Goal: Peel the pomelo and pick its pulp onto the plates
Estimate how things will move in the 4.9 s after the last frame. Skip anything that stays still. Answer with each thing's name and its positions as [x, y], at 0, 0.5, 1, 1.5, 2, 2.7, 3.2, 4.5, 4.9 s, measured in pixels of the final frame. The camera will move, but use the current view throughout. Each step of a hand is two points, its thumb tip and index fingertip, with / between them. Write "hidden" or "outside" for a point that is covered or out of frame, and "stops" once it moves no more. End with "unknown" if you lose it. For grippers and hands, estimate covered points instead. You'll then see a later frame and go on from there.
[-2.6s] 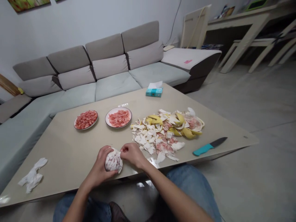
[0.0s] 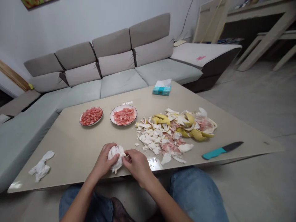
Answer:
left hand: [117, 154]/[117, 146] [115, 155]/[115, 147] [109, 149]/[114, 144] [114, 147]/[117, 145] [116, 147]/[118, 145] [118, 153]/[117, 145] [116, 153]/[115, 145] [115, 147]/[118, 144] [110, 147]/[114, 144]
right hand: [125, 156]/[123, 155] [146, 138]/[144, 138] [133, 147]/[130, 141] [123, 156]/[123, 157] [128, 153]/[125, 154] [127, 151]/[124, 149] [143, 133]/[139, 131] [126, 153]/[123, 154] [161, 136]/[154, 130]

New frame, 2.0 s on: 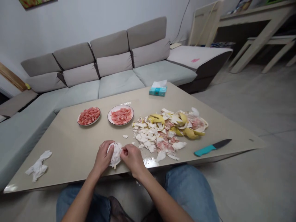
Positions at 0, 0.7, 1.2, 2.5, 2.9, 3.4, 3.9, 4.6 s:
left hand: [113, 146]/[115, 143] [115, 151]/[114, 144] [113, 151]/[112, 144] [112, 145]/[115, 143] [107, 146]/[112, 143] [111, 148]/[113, 143] [109, 151]/[111, 144] [115, 159]/[112, 145]
right hand: [125, 151]/[122, 152] [123, 150]/[121, 147] [140, 132]/[135, 130] [123, 152]/[120, 152] [156, 134]/[150, 129] [120, 153]/[119, 155] [142, 134]/[138, 132] [118, 152]/[115, 152]

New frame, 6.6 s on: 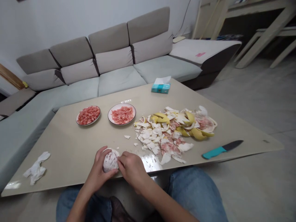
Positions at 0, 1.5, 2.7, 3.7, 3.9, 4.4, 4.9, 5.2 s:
peeled pomelo with white pith: [111, 161] [111, 161] [113, 160] [111, 161] [112, 161] [111, 162] [107, 158] [105, 160]
left hand: [114, 168]/[112, 152] [114, 169]/[112, 152] [114, 162]/[110, 148] [115, 167]/[113, 151] [115, 168]/[114, 151] [114, 168]/[110, 149] [110, 160]/[105, 147] [107, 162]/[104, 151]
right hand: [119, 160]/[119, 164] [121, 159]/[119, 161] [134, 146]/[130, 148] [121, 161]/[119, 159] [122, 161]/[120, 160] [118, 156]/[118, 161] [116, 163]/[114, 161] [116, 159]/[113, 160]

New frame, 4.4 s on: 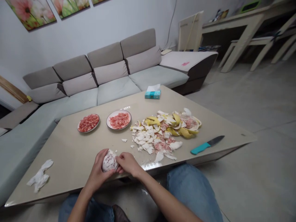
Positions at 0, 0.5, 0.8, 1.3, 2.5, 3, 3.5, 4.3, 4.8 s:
peeled pomelo with white pith: [110, 162] [106, 159] [105, 161] [103, 164] [104, 164] [99, 167] [101, 166] [104, 164] [102, 163]
left hand: [113, 168]/[108, 151] [109, 161]/[104, 150] [106, 163]/[103, 153] [104, 167]/[100, 157] [105, 163]/[102, 154] [100, 166]/[100, 157] [102, 168]/[97, 156] [106, 171]/[105, 154] [105, 171]/[103, 154]
right hand: [116, 157]/[116, 162] [115, 163]/[113, 162] [114, 161]/[112, 162] [112, 164]/[111, 165] [111, 158]/[110, 160] [132, 131]/[132, 136] [139, 133]/[140, 133] [111, 163]/[111, 163] [112, 162]/[109, 162]

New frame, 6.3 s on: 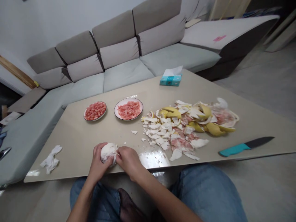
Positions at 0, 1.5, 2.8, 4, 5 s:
left hand: [111, 155]/[107, 144] [111, 157]/[107, 143] [117, 163]/[116, 145] [116, 162]/[113, 145] [116, 160]/[111, 143]
right hand: [118, 154]/[118, 155] [131, 147]/[128, 148] [124, 156]/[121, 155] [122, 157]/[119, 153] [127, 151]/[124, 151]

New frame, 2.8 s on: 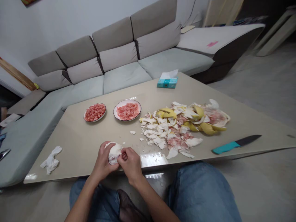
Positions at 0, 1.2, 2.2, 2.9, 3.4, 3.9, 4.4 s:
peeled pomelo with white pith: [114, 154] [113, 154] [113, 152] [112, 152] [108, 151] [119, 152] [118, 152]
left hand: [116, 161]/[115, 145] [116, 161]/[112, 145] [115, 159]/[110, 143] [114, 158]/[109, 143] [111, 156]/[105, 142] [122, 161]/[118, 143] [120, 161]/[118, 142]
right hand: [123, 155]/[120, 154] [121, 155]/[118, 152] [126, 150]/[122, 150] [122, 151]/[118, 149] [143, 134]/[139, 130] [130, 153]/[126, 149] [124, 156]/[121, 156]

